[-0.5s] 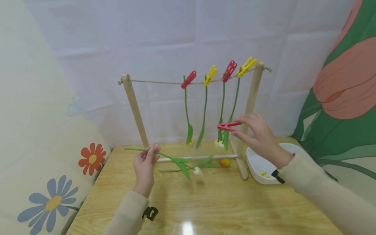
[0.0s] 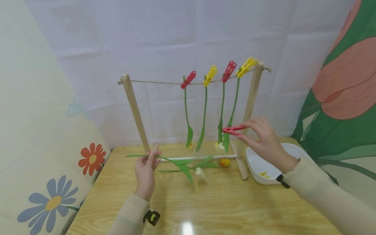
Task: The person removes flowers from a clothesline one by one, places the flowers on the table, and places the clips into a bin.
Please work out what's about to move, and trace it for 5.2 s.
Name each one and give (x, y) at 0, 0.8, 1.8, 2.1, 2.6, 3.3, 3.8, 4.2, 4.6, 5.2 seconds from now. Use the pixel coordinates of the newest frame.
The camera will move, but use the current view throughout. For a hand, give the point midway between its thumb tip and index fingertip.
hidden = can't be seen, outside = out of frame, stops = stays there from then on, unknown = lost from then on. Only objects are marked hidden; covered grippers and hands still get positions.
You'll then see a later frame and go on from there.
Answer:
white artificial tulip: (173, 162) (178, 166) (183, 169) (187, 169) (189, 169) (196, 170) stops
red clothespin: (233, 131) (243, 139) (252, 145) (256, 147) (261, 149) (263, 152) (261, 155) (258, 156) (258, 158) (255, 159)
left hand: (153, 154) (159, 162) (164, 165) (166, 166) (168, 167) (176, 170) (180, 172) stops
right hand: (242, 132) (252, 141) (260, 147) (263, 148) (267, 151) (269, 155) (266, 157) (263, 159) (262, 161) (259, 162)

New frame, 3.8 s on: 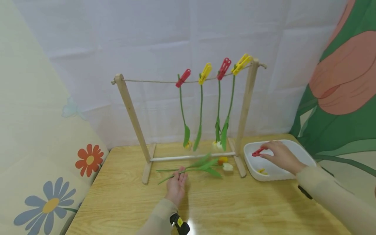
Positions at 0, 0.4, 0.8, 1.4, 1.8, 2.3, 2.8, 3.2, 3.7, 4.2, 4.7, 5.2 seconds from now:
red clothespin: (258, 152) (255, 154) (255, 155) (252, 156) (253, 158) (253, 160) (254, 164) stops
left hand: (178, 171) (182, 171) (182, 171) (180, 171) (177, 172) (177, 170) (177, 172) (171, 176) (168, 175) (166, 169) (165, 160) (166, 151)
right hand: (263, 154) (260, 156) (260, 158) (257, 159) (258, 161) (261, 163) (262, 166) (264, 162) (267, 157) (268, 158) (264, 160) (256, 158)

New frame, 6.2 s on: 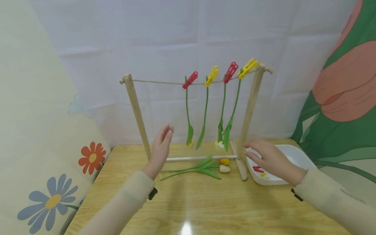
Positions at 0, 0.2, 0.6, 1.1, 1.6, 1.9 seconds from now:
left hand: (171, 128) (171, 122) (176, 116) (185, 109) (190, 101) unknown
right hand: (246, 152) (245, 152) (235, 149) (223, 140) (218, 124) unknown

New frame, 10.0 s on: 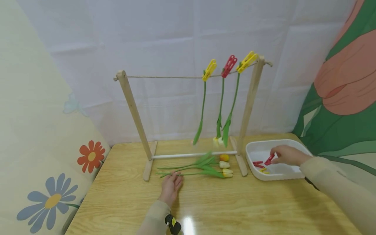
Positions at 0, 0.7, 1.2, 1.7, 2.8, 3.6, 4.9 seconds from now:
red clothespin: (270, 159) (274, 168) (276, 170) (279, 173) stops
left hand: (177, 174) (175, 176) (175, 177) (176, 177) (168, 174) (170, 165) (183, 133)
right hand: (274, 163) (281, 169) unknown

